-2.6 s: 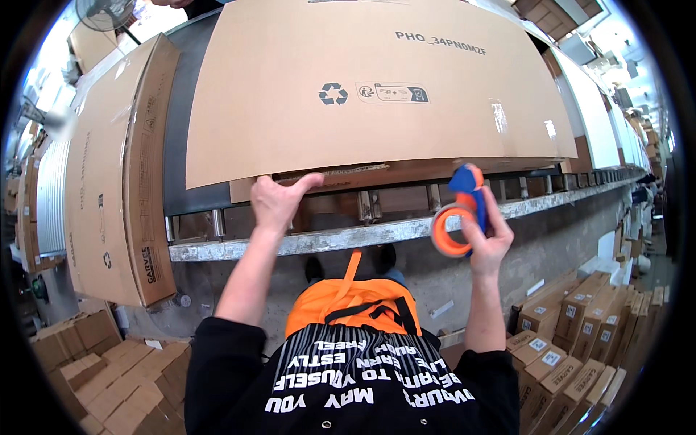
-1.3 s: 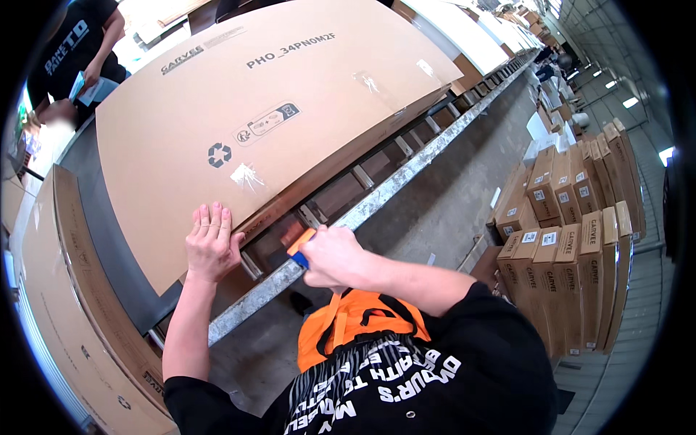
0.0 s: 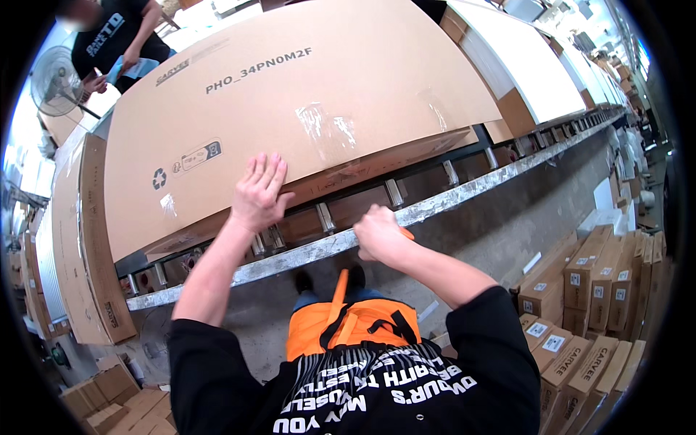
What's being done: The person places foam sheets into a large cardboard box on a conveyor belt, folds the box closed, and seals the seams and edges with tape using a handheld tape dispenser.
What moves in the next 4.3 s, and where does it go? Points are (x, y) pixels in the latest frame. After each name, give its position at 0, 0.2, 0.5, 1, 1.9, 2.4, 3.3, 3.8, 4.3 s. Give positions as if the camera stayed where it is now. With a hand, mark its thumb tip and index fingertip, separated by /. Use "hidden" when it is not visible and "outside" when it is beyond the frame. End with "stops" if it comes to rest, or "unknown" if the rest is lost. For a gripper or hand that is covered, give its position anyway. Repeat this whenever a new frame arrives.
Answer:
large cardboard box: (283, 120) (272, 123) (272, 123) (272, 123) (272, 123) (249, 126) (253, 155) (255, 148) (281, 147)
blue and orange tape dispenser: (402, 234) (376, 241) (344, 256) (292, 201) (460, 142) (470, 170) (363, 70) stops
left hand: (283, 199)/(285, 167) (319, 220)/(327, 216) (290, 239)/(317, 238) (138, 247)/(133, 248) (209, 213)/(191, 194) (425, 157)/(401, 113) (373, 133)/(328, 110) (326, 174)/(300, 152) (291, 287)/(250, 263)
right hand: (372, 239)/(365, 225) (396, 260)/(370, 244) (367, 270)/(324, 270) (324, 211)/(278, 206) (472, 154)/(456, 146) (465, 186)/(462, 177) (323, 3)/(331, 3) (360, 16)/(364, 15) (457, 135)/(461, 130)

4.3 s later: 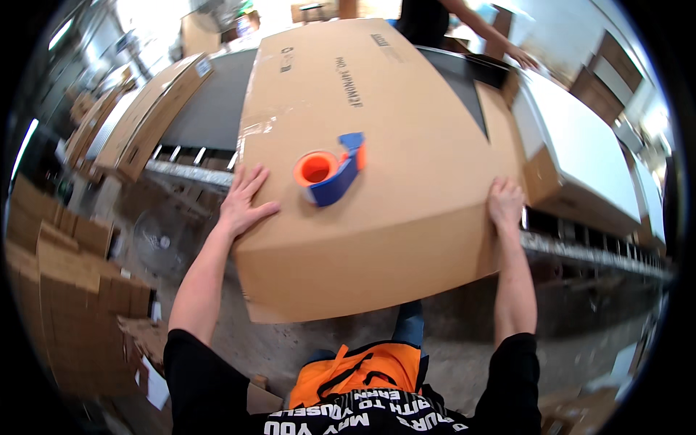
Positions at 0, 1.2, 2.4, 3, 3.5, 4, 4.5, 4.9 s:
large cardboard box: (353, 152) (357, 143) (327, 151) (331, 157) (329, 152) (353, 156) (290, 156) (240, 165)
blue and orange tape dispenser: (331, 172) (331, 172) (366, 306) (264, 285) (471, 286) (315, 284) (198, 254) (170, 214)
left hand: (275, 210)/(262, 171) (385, 276)/(405, 233) (338, 269)/(364, 227) (224, 245)/(225, 204) (194, 247)/(199, 207) (291, 229)/(316, 220) (269, 256)/(284, 248) (175, 236)/(194, 240)
right hand: (496, 180)/(504, 182) (313, 195)/(353, 199) (359, 319)/(373, 303) (227, 284)/(236, 276) (473, 302)/(468, 286) (319, 297)/(350, 282) (184, 263)/(212, 259) (159, 221)/(177, 220)

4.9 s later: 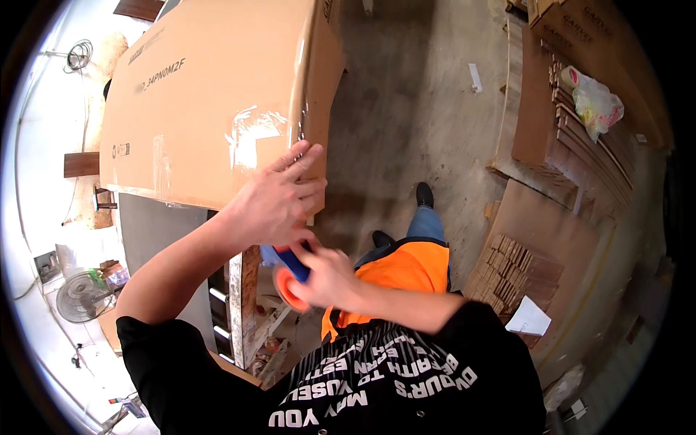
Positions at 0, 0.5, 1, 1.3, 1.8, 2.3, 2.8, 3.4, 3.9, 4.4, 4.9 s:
large cardboard box: (217, 98) (222, 104) (225, 101) (228, 115) (218, 81) (209, 56) (206, 50) (195, 65) stops
blue and orange tape dispenser: (288, 272) (332, 247) (369, 188) (308, 264) (371, 215) outside (394, 9) outside outside outside outside
left hand: (313, 227)/(317, 193) (304, 241)/(287, 151) (294, 225)/(280, 161) (297, 243)/(289, 192) (309, 205)/(312, 173) outside outside outside outside outside outside
right hand: (296, 278)/(293, 247) (339, 255)/(331, 217) (366, 209)/(355, 177) (308, 274)/(309, 242) (385, 230)/(363, 214) outside (399, 12)/(369, 24) outside outside outside outside

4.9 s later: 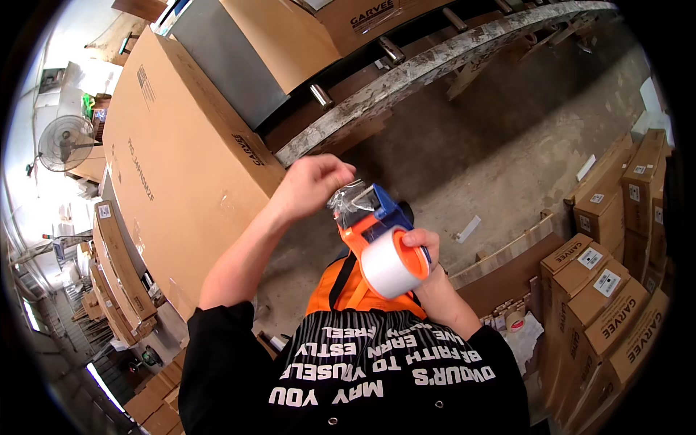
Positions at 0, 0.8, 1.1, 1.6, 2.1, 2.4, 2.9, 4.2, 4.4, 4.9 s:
large cardboard box: (179, 169) (179, 169) (179, 169) (179, 169) (188, 193) (184, 195) (184, 195) (174, 196) (170, 196) (165, 196)
blue and orange tape dispenser: (383, 239) (371, 186) (366, 189) (373, 173) (299, 228) (332, 258) (334, 223) (302, 287) (263, 288) (229, 208)
left hand: (340, 165)/(340, 166) (333, 256)/(295, 195) (332, 199)/(322, 153) (251, 224)/(215, 181) (267, 258)/(214, 216) (245, 272)/(199, 237) (309, 259)/(300, 220) (267, 241)/(251, 212) (256, 243)/(242, 208) (182, 293)/(178, 306)
right hand: (408, 234)/(369, 230) (400, 185)/(378, 176) (387, 192)/(365, 186) (392, 172)/(383, 163) (300, 226)/(285, 209) (336, 262)/(319, 238) (353, 250)/(346, 185) (296, 292)/(290, 269) (269, 291)/(263, 278) (257, 214)/(244, 199)

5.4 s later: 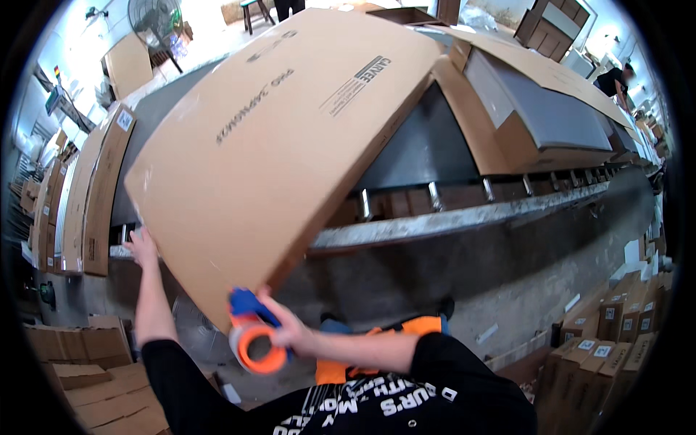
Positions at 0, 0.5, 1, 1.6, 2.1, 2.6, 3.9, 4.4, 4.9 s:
large cardboard box: (277, 147) (276, 129) (288, 112) (245, 118) (259, 118) (283, 149) (318, 192) (283, 172) (280, 163)
blue and orange tape dispenser: (257, 330) (366, 101) (248, 84) (248, 84) (248, 84) (248, 84) (248, 84) (248, 84) (361, 177)
left hand: (142, 226)/(128, 229) (233, 252)/(207, 238) (217, 244)/(203, 253) (151, 188)/(142, 184) (247, 198)/(218, 189) (199, 223)/(198, 234) (308, 322)/(327, 303) (381, 271)/(387, 219) (401, 258)/(411, 221)
right hand: (272, 341)/(249, 305) (391, 120)/(371, 109) (391, 77)/(424, 62) (345, 169)/(370, 165) (339, 49)/(359, 54) (377, 79)/(387, 91) (434, 302)/(422, 293) (498, 187)/(511, 182) (378, 197)/(366, 187)

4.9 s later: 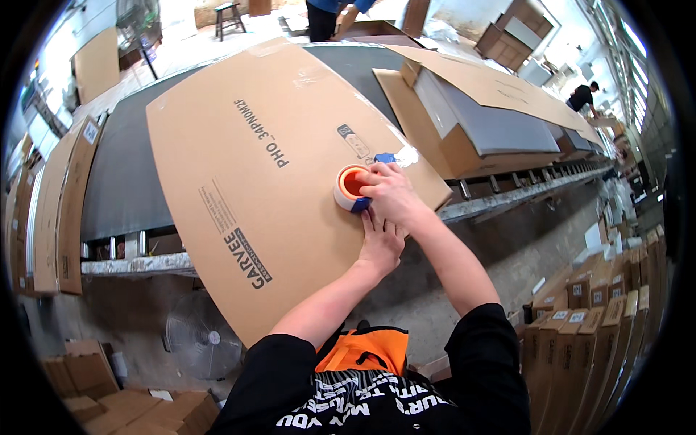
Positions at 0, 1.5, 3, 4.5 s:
large cardboard box: (283, 174) (287, 188) (286, 180) (212, 267)
blue and orange tape dispenser: (361, 183) (391, 271) (429, 267) (244, 372)
left hand: (391, 249)/(397, 216) (343, 280)/(348, 238) (261, 331)/(237, 287) (201, 346)/(231, 335)
right hand: (375, 198)/(365, 191) (396, 291)/(395, 267) (422, 287)/(410, 264) (244, 377)/(251, 359)

